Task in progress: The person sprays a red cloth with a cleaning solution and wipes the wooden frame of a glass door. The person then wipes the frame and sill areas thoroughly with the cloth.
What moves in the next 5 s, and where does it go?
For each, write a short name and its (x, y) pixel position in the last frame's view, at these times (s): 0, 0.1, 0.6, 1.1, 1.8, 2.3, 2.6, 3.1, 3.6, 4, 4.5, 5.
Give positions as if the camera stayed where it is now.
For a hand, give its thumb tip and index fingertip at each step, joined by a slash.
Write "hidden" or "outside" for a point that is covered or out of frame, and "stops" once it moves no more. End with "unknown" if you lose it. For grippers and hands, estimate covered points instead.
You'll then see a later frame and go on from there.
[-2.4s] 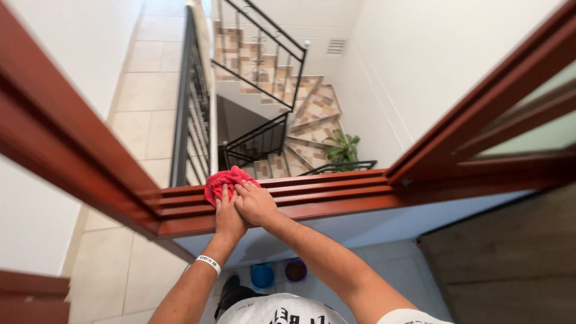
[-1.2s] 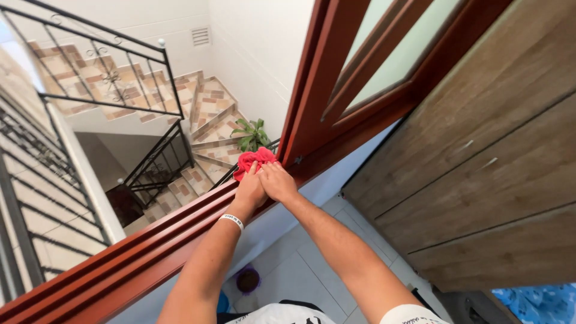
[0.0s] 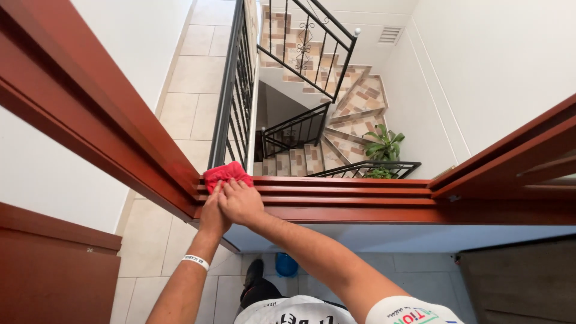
red cloth: (227, 176) (222, 176) (272, 190) (362, 228) (403, 212) (342, 212) (277, 209) (216, 207) (297, 208) (421, 213) (396, 215) (269, 209)
left hand: (236, 205)/(229, 184) (229, 205)/(223, 187) (260, 196)/(263, 187) (336, 226)/(329, 219) (307, 232)/(302, 207) (270, 228)/(263, 203) (238, 234)/(232, 211) (197, 235)/(190, 217) (271, 226)/(267, 208) (325, 222)/(323, 203) (325, 226)/(324, 205) (239, 230)/(233, 211)
right hand: (224, 195)/(226, 189) (216, 195)/(220, 187) (301, 201)/(301, 192) (377, 223)/(382, 210) (389, 227)/(389, 210) (326, 220)/(325, 208) (263, 221)/(259, 207) (201, 227)/(193, 211) (287, 220)/(279, 212) (411, 227)/(406, 213) (386, 231)/(382, 211) (255, 225)/(246, 210)

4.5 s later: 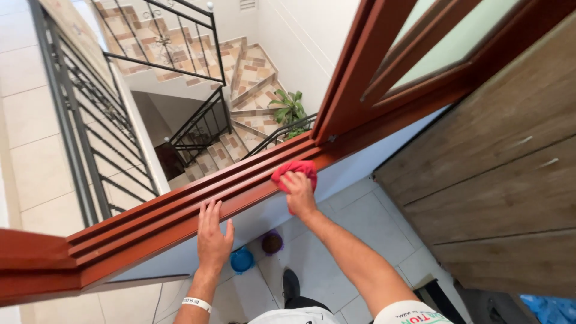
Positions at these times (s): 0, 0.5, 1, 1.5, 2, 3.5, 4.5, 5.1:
red cloth: (294, 175) (169, 231) (104, 262) (207, 219) (304, 170) (374, 129) (331, 151) (339, 148)
left hand: (228, 220)/(220, 201) (140, 272)/(122, 257) (94, 307)/(74, 297) (154, 255)/(147, 241) (197, 229)/(188, 214) (336, 145)/(332, 137) (309, 157)/(310, 149) (320, 155)/(323, 140)
right hand: (292, 192)/(281, 176) (162, 255)/(143, 246) (99, 295)/(76, 291) (198, 237)/(202, 241) (301, 184)/(297, 186) (367, 138)/(364, 129) (326, 151)/(318, 144) (332, 150)/(327, 141)

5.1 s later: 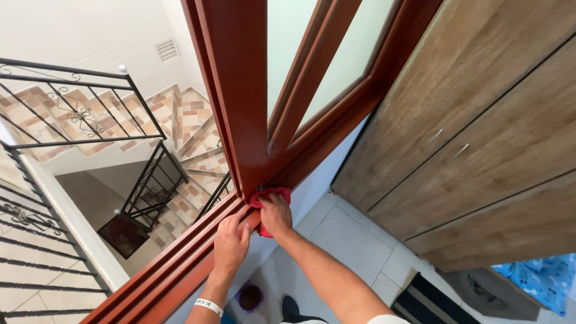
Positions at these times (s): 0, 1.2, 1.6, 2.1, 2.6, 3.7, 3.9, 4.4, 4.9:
red cloth: (271, 200) (150, 320) outside (152, 310) (276, 198) (293, 181) (293, 183) (263, 206) (233, 234)
wood-framed sliding glass panel: (315, 67) (315, 67) (315, 67) (315, 67) (315, 67) (316, 63) (311, 63) (284, 75) (247, 93)
left hand: (246, 223)/(245, 206) outside outside outside (243, 215)/(240, 205) (260, 181)/(248, 184) (251, 190)/(239, 191) (212, 224)/(200, 227) (175, 258)/(162, 260)
right hand: (265, 204)/(257, 196) outside outside outside (271, 206)/(263, 201) (289, 191)/(284, 180) (286, 193)/(283, 183) (260, 218)/(253, 209) (229, 249)/(218, 239)

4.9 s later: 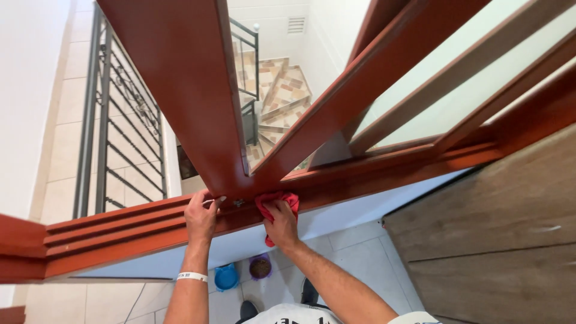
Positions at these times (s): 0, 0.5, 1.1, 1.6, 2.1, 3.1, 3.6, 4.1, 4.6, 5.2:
red cloth: (277, 207) (242, 216) (182, 233) (191, 234) (323, 208) (363, 182) (333, 187) (328, 190) (336, 187) (292, 203)
wood-framed sliding glass panel: (360, 90) (324, 87) (227, 98) (190, 93) (190, 93) (270, 82) (183, 110) (169, 126) (289, 115) (289, 115)
left hand: (227, 198)/(217, 194) (195, 205)/(185, 201) (120, 224)/(110, 218) (134, 227)/(112, 228) (294, 209)/(288, 193) (347, 175)/(372, 159) (318, 181)/(333, 165) (317, 183)/(330, 166) (318, 200)/(316, 180) (266, 224)/(255, 207)
right hand: (268, 217)/(264, 204) (233, 227)/(228, 211) (173, 244)/(166, 226) (193, 239)/(185, 224) (327, 210)/(341, 191) (368, 174)/(386, 154) (332, 184)/(349, 160) (328, 187)/(346, 163) (325, 196)/(330, 182) (272, 221)/(264, 205)

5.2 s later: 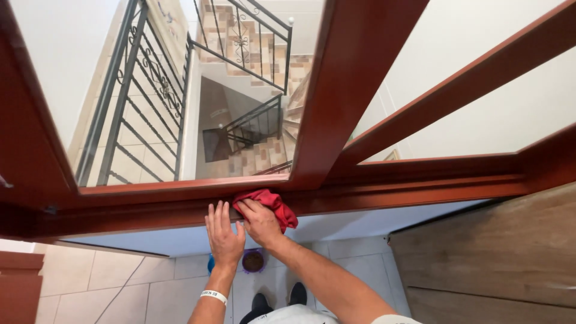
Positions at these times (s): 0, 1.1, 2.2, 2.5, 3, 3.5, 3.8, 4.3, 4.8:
red cloth: (268, 206) (407, 188) (368, 185) (415, 187) (363, 187) (450, 180) (406, 188) (365, 202) (341, 204)
left hand: (237, 224)/(227, 204) (352, 213)/(357, 195) (347, 205)/(347, 188) (347, 203)/(344, 187) (340, 200)/(336, 188) (361, 195)/(356, 184) (359, 194)/(354, 181) (343, 203)/(340, 194) (328, 207)/(325, 196)
right hand: (244, 221)/(238, 204) (410, 194)/(411, 182) (353, 197)/(347, 188) (397, 195)/(393, 185) (343, 196)/(340, 191) (432, 186)/(428, 182) (385, 192)/(378, 184) (337, 214)/(336, 217) (320, 219)/(318, 218)

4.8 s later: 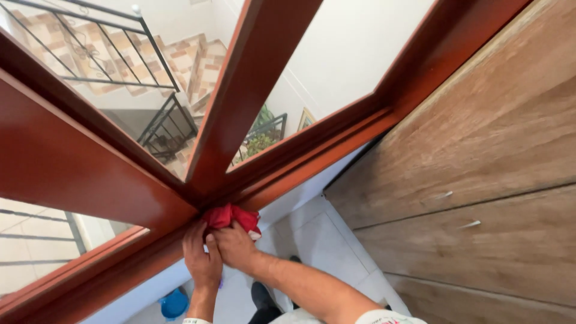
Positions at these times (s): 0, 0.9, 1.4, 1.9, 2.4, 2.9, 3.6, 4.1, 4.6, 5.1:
red cloth: (232, 219) (366, 134) (305, 173) (308, 169) (368, 138) (345, 144) (376, 125) (374, 127) (377, 119) (361, 127)
left hand: (209, 238)/(205, 225) (305, 173)/(303, 164) (265, 189)/(266, 181) (259, 196)/(261, 189) (289, 181)/(289, 173) (329, 156)/(328, 146) (352, 135)/(351, 128) (338, 140)/(336, 133) (347, 137)/(345, 129) (352, 136)/(351, 129)
right hand: (214, 247)/(213, 246) (353, 144)/(346, 139) (293, 187)/(284, 176) (301, 181)/(289, 173) (356, 145)/(349, 135) (332, 153)/(333, 141) (375, 114)/(384, 108) (362, 130)/(371, 114) (378, 105)/(383, 96) (347, 131)/(343, 122)

